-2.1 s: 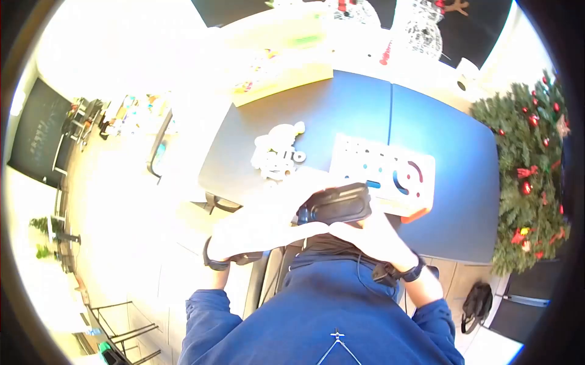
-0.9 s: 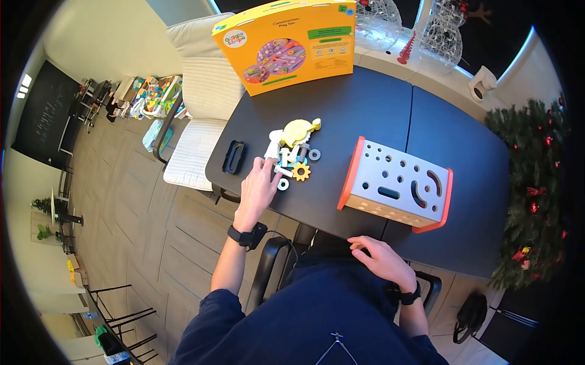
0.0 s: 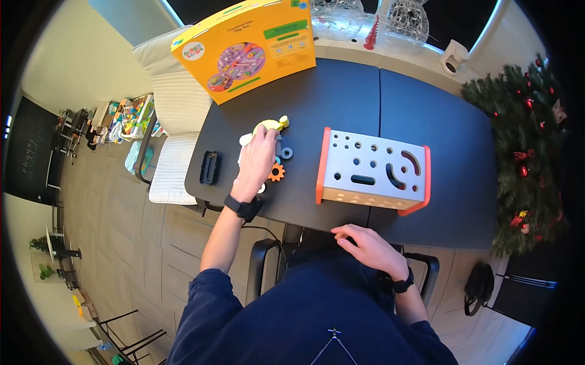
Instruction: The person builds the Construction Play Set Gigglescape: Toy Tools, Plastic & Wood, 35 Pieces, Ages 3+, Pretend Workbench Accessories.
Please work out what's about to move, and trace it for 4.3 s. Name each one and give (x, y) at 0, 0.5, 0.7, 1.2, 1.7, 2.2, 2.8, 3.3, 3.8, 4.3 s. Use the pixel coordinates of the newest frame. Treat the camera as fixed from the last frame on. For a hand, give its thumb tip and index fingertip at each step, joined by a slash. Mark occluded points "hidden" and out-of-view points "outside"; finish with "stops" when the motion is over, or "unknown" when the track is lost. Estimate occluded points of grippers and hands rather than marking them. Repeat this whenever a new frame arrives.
wooden toy toolbox with red ends: (373, 172) (373, 172) (373, 172) (373, 172) (373, 172) (373, 171) (377, 158) (362, 182) stops
gray toy bolt: (278, 146) (348, 219) (367, 220) (384, 217) (386, 209) (389, 203) (413, 184) (391, 203) (380, 201) (382, 200)
left hand: (275, 143)/(276, 136) (336, 227)/(347, 216) (354, 238)/(367, 225) (368, 244)/(377, 227) (368, 241)/(376, 224) (361, 234)/(369, 223) (345, 210)/(346, 188) (345, 201)/(349, 180) (340, 192)/(340, 169) (289, 160)/(286, 148)
right hand: (340, 241)/(336, 231) (361, 225)/(344, 217) (373, 225)/(362, 214) (381, 228)/(382, 212) (387, 218)/(396, 200) (389, 208)/(401, 186) (407, 193)/(414, 177) (406, 198)/(387, 206) (392, 200)/(387, 198) (393, 202)/(389, 198)

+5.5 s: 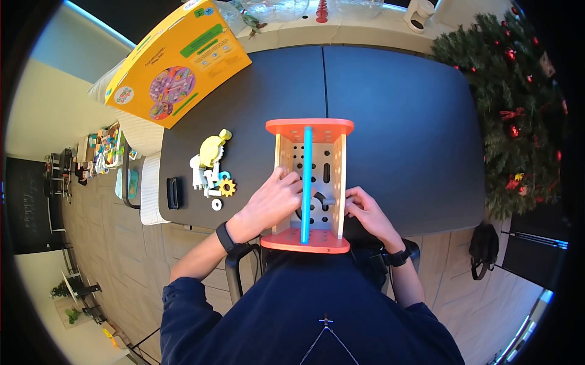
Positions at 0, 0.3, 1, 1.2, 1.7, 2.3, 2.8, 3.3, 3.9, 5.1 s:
left hand: (295, 200)/(309, 190) (306, 204)/(326, 192) (322, 202)/(321, 194) (323, 203)/(320, 196) (326, 206)/(322, 196) stops
right hand: (344, 203)/(342, 198) (344, 206)/(343, 198) (347, 207)/(348, 197) (350, 208)/(350, 198) (351, 209)/(351, 198) (352, 197)/(350, 207) (348, 204)/(348, 200) stops

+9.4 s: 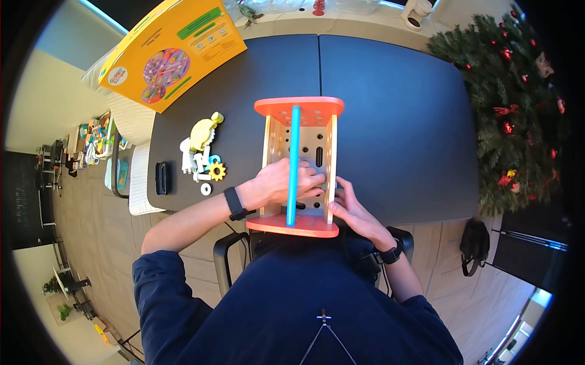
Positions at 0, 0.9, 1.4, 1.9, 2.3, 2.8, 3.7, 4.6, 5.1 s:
wooden toy toolbox with red ends: (298, 167) (302, 123) (306, 134) stops
gray toy bolt: hidden (332, 151) (326, 163) (322, 173) stops
orange toy gear: (217, 171) (217, 171) (217, 171) (217, 171) (217, 171) (221, 173) (258, 197) (287, 188) (287, 185)
white toy bolt: (206, 155) (206, 155) (206, 155) (206, 155) (206, 155) (211, 152) (258, 201) (288, 183) (288, 180)
left hand: (318, 192)/(313, 180) (253, 193)/(260, 186) (211, 191)/(216, 185) (202, 170)/(199, 160) (208, 165)/(199, 160) (216, 159)/(203, 161) (260, 206)/(245, 198) (281, 197)/(281, 176) (286, 191)/(285, 154)
right hand: (328, 202)/(334, 177) (348, 171)/(332, 146) (343, 167)/(318, 161) (254, 214)/(250, 206) (225, 186)/(228, 170) (222, 183)/(228, 166) (261, 211)/(264, 188) (292, 194)/(298, 180) (294, 191)/(289, 177)

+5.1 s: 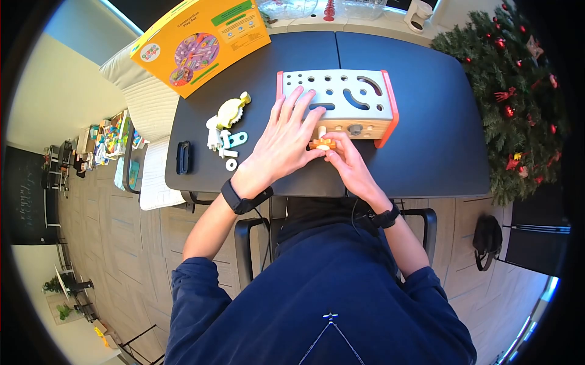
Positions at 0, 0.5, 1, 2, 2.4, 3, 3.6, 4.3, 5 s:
wooden toy toolbox with red ends: (336, 106) (336, 106) (336, 106) (336, 106) (336, 106) (336, 106) (336, 106) (340, 103) (331, 121)
gray toy bolt: (355, 129) (355, 129) (355, 129) (355, 129) (355, 129) (355, 129) (355, 129) (364, 127) (331, 90)
orange toy gear: (322, 143) (322, 138) (323, 132) (327, 134) (327, 134) (327, 134) (327, 134) (333, 130) (299, 88)
white toy bolt: (323, 140) (322, 136) (323, 134) (327, 138) (327, 138) (327, 138) (327, 138) (334, 133) (301, 89)
white toy bolt: (229, 153) (229, 153) (229, 153) (229, 153) (228, 153) (232, 136) (272, 91) hidden hidden
left hand: (321, 150)/(321, 110) (320, 144)/(312, 110) (319, 137)/(313, 110) (297, 123)/(297, 101) (219, 153)/(220, 144) (230, 141)/(224, 135) (275, 94)/(267, 89) (278, 74)/(294, 75) (262, 121)/(291, 149)
right hand: (328, 151)/(322, 138) (329, 145)/(323, 131) (327, 140)/(323, 124) (335, 155)/(342, 133) (314, 180)/(312, 175) (332, 180)/(329, 178) (388, 164)/(384, 160) (385, 145)/(389, 139) (380, 103)/(384, 83)

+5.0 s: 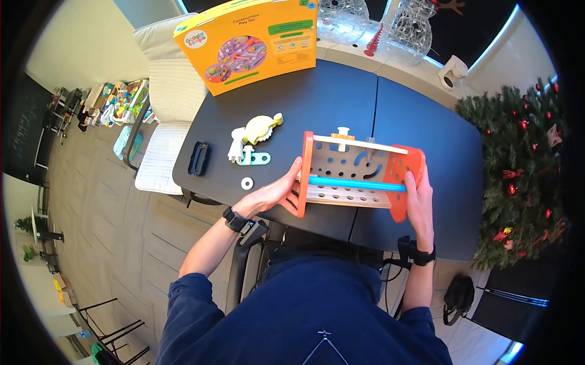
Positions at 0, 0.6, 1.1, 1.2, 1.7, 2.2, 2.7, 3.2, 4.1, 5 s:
wooden toy toolbox with red ends: (359, 173) (357, 165) stops
white toy nut: (247, 183) (258, 175) (270, 166) (286, 163) (327, 178) (329, 171) (322, 170) (324, 179) hidden hidden
left hand: (296, 156)/(312, 185) (258, 175)/(249, 162) (273, 175)/(267, 160) (289, 175)/(285, 155) (326, 189)/(329, 170) (317, 179)/(316, 155) (300, 167)/(295, 176) (305, 180)/(303, 187) (295, 178)/(295, 179) (295, 177)/(294, 185)
right hand: (409, 172)/(417, 153) (407, 149)/(407, 144) (409, 138)/(410, 135) (406, 139)/(409, 130) (332, 178)/(327, 173) (330, 175)/(332, 170) (325, 173)/(329, 169) (327, 181)/(329, 178) (317, 183)/(320, 177) (318, 182)/(318, 176)

